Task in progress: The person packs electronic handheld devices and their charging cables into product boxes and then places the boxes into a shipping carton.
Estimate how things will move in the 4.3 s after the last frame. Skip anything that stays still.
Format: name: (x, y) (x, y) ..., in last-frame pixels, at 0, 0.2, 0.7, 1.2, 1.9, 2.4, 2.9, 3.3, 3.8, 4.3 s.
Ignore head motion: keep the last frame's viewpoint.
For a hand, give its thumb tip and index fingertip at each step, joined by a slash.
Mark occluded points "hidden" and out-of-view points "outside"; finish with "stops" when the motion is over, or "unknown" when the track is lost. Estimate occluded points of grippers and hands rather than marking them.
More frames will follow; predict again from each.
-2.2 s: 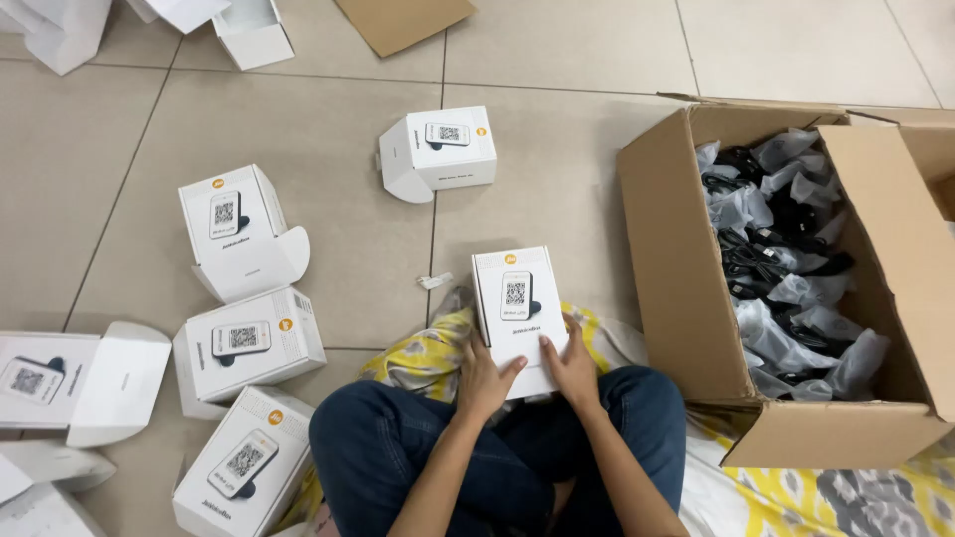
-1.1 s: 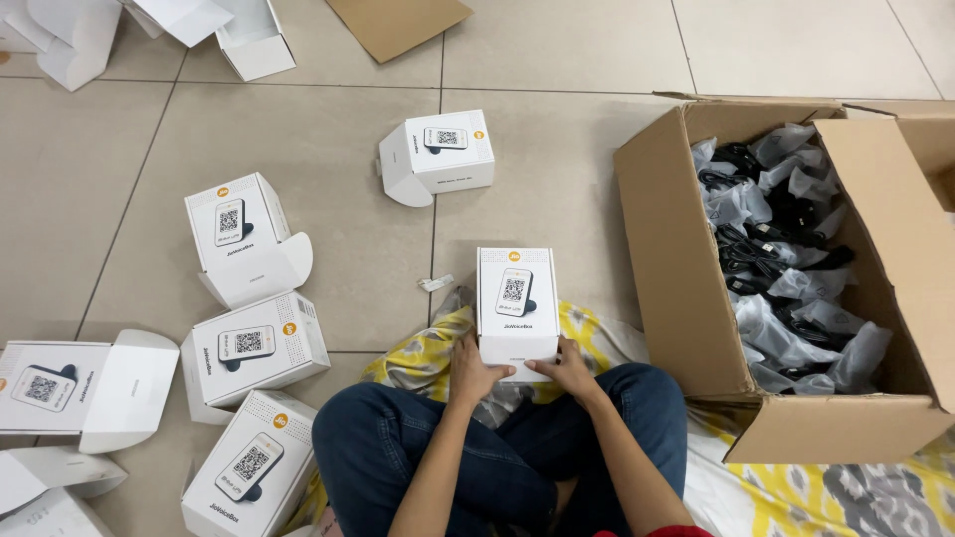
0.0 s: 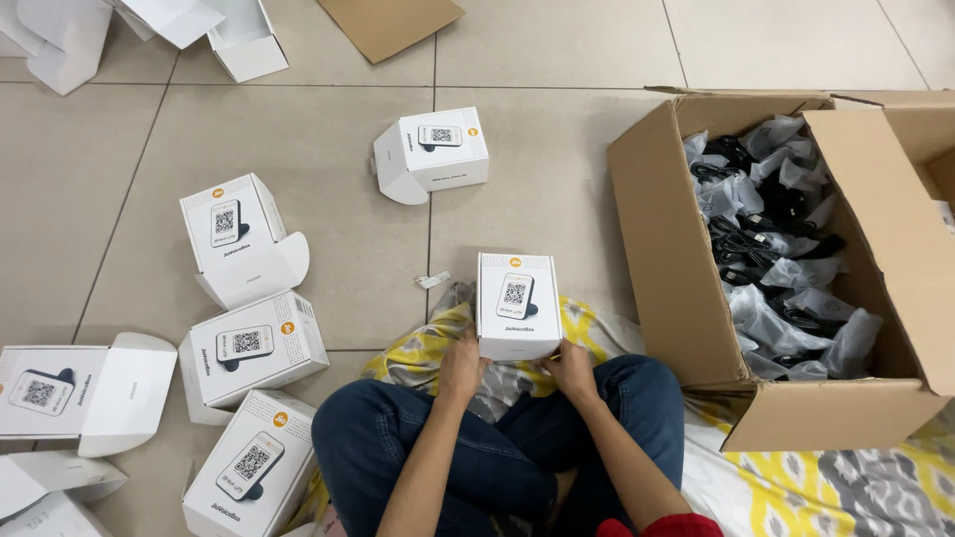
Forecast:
white product box with QR device picture: (518, 304) (519, 306) (503, 292) (795, 426) outside outside hidden hidden hidden hidden
white product box with QR device picture: (239, 239) (239, 239) (239, 239) (239, 239) (239, 239) (239, 239) (239, 239) (239, 239) (278, 254) (285, 257)
left hand: (489, 360)/(474, 330) (520, 350)/(478, 332) (510, 337)/(496, 318) outside/(830, 455) outside (847, 482)/(842, 464) (457, 351)/(439, 338) (358, 303)/(328, 298) (342, 305)/(338, 299) (348, 317)/(330, 299)
right hand: (537, 363)/(548, 352) (525, 363)/(550, 346) (557, 362)/(572, 334) outside outside outside (470, 373)/(471, 336) (449, 396)/(444, 344) stops

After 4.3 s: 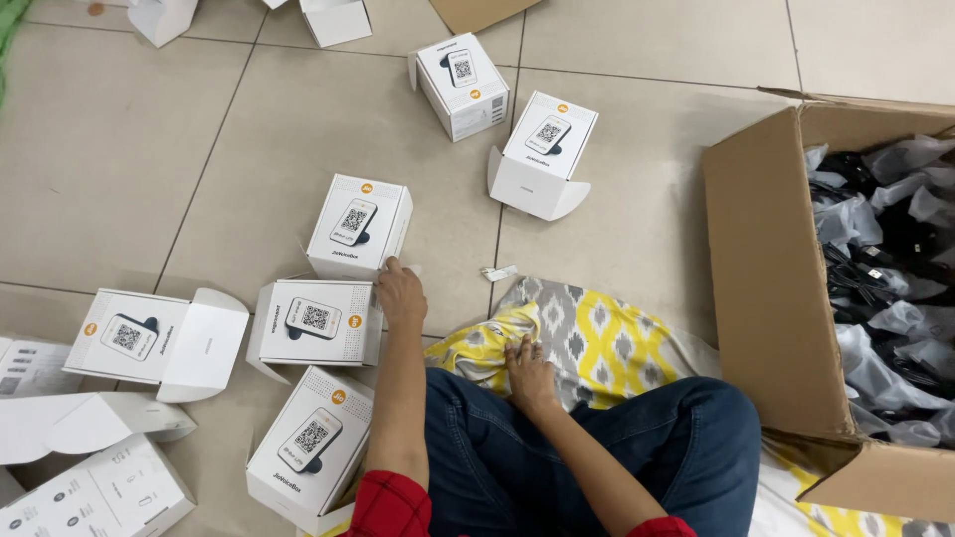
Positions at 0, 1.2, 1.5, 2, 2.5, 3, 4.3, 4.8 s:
white product box with QR device picture: (361, 228) (565, 311) (568, 309) (572, 311) (580, 308) (574, 317) stops
left hand: (418, 296)/(402, 276) (555, 403)/(595, 335) (558, 394)/(591, 329) (589, 389)/(600, 357) (608, 366)/(604, 362) (617, 377)/(611, 373) (568, 316)/(579, 298) (559, 347)/(557, 347)
right hand: (509, 386)/(510, 339) (636, 347)/(601, 336) (643, 345)/(599, 335) (621, 346)/(589, 342) (563, 392)/(588, 360) (552, 390)/(564, 361) (556, 378)/(560, 368) (555, 382)/(563, 377)

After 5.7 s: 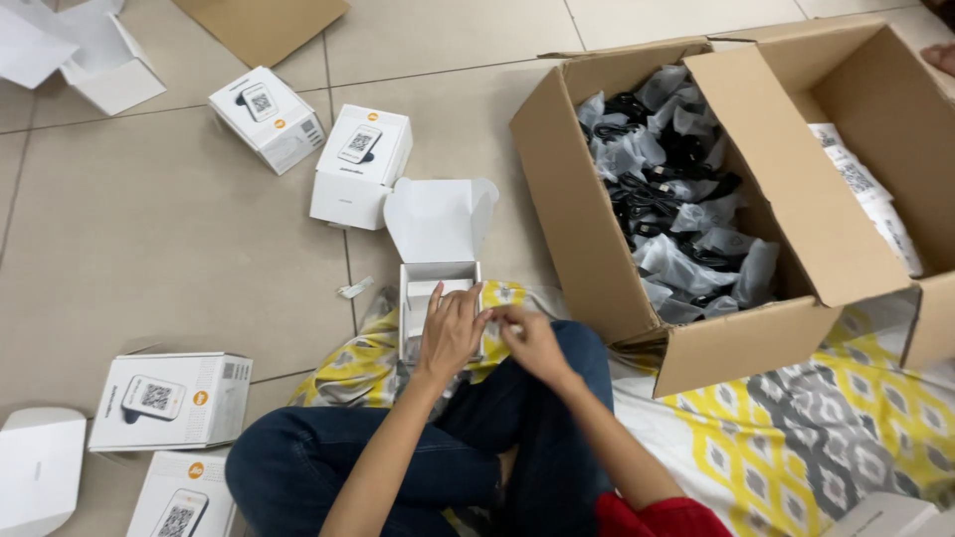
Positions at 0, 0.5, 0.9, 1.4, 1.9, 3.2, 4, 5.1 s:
coiled black charging cable: hidden hidden hidden hidden (650, 223) (448, 316) stops
charger in translucent wrapper: hidden hidden hidden hidden (656, 244) (476, 351) (474, 347) (451, 315)
left hand: (488, 312)/(477, 283) (681, 319)/(659, 321) (636, 275)/(630, 270) (620, 266)/(613, 254) (651, 268)/(668, 241) (471, 371)/(463, 323) (471, 368)/(457, 325) (440, 325)/(440, 305)
right hand: (503, 325)/(493, 315) (658, 274)/(678, 248) (660, 271)/(667, 262) (658, 276)/(659, 267) (642, 263)/(650, 259) (471, 366)/(476, 332) (478, 371)/(485, 321) (453, 371)/(459, 339)

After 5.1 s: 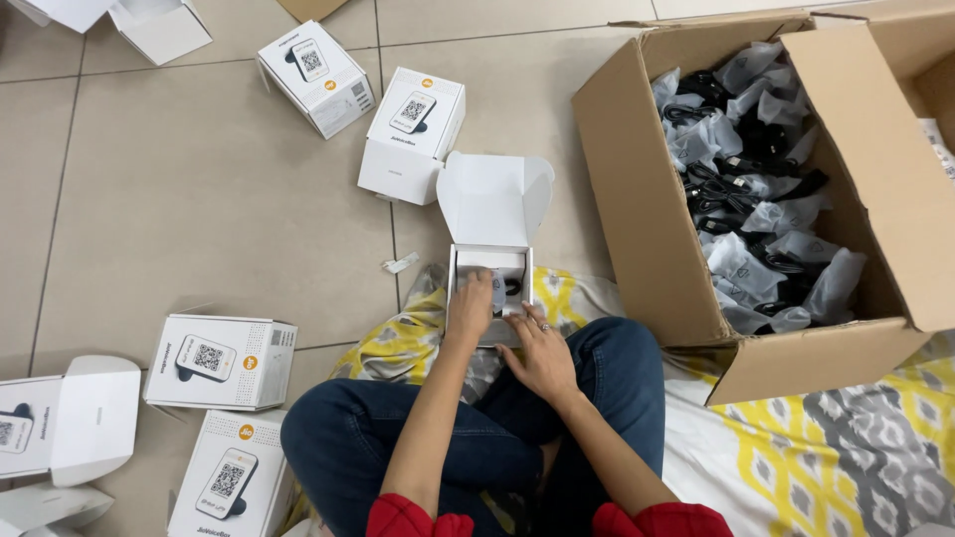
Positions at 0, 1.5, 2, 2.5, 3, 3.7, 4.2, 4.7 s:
left hand: (484, 298)/(486, 278) (491, 319)/(488, 314) (489, 274)/(483, 277) (491, 274)/(486, 257) (487, 294)/(483, 268) (499, 288)/(483, 253) (482, 239)/(450, 216) (471, 289)/(445, 259)
right hand: (500, 348)/(508, 316) (502, 358)/(511, 303) (503, 359)/(520, 300) stops

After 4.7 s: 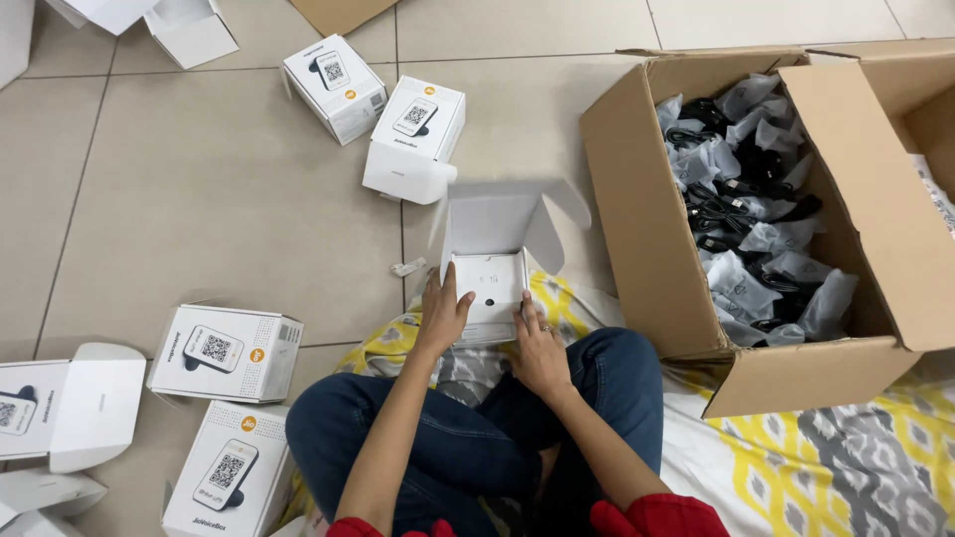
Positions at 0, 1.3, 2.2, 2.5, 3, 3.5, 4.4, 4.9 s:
left hand: (473, 293)/(449, 262) (498, 394)/(477, 378) (481, 326)/(462, 322) (489, 342)/(438, 315) (483, 350)/(444, 314) (478, 351)/(444, 307) (454, 346)/(441, 345) (454, 306)/(458, 318)
right hand: (508, 357)/(519, 309) (537, 401)/(528, 378) (500, 320)/(515, 329) (495, 327)/(522, 320) (489, 342)/(510, 321) (491, 342)/(513, 318) (497, 352)/(519, 319) (526, 309)/(529, 316)

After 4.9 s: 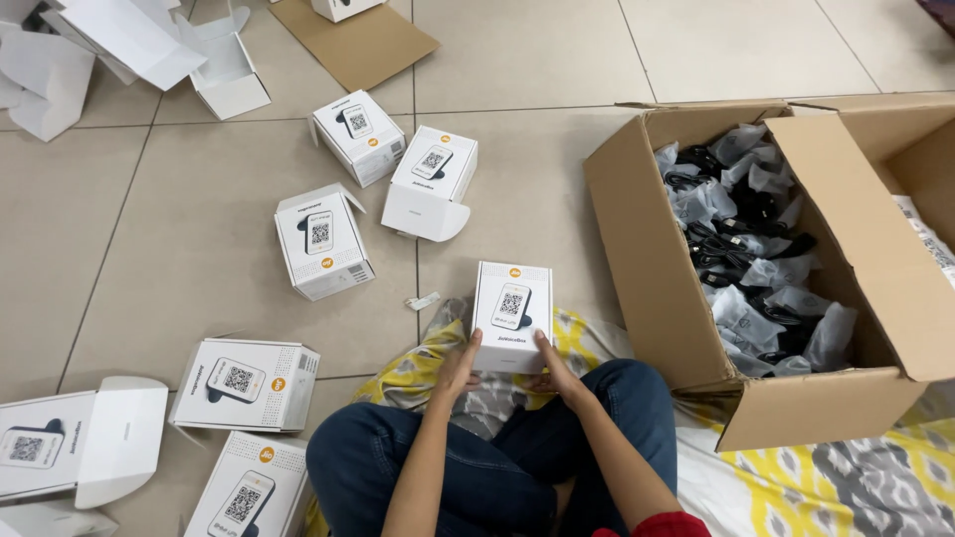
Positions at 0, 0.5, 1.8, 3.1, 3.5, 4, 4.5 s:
white product box with QR device picture: (512, 315) (535, 301) outside hidden hidden hidden hidden
white product box with QR device picture: (322, 242) (322, 242) (322, 242) (322, 242) (318, 236) (333, 276) (348, 278)
left hand: (476, 331)/(477, 344) (494, 337)/(487, 335) outside (383, 285)/(345, 280) (362, 287)/(306, 261) (450, 281)/(434, 262) (313, 298)/(303, 327)
right hand: (544, 334)/(544, 343) (559, 349)/(558, 340) outside (460, 392)/(452, 349) (448, 407)/(459, 346) stops

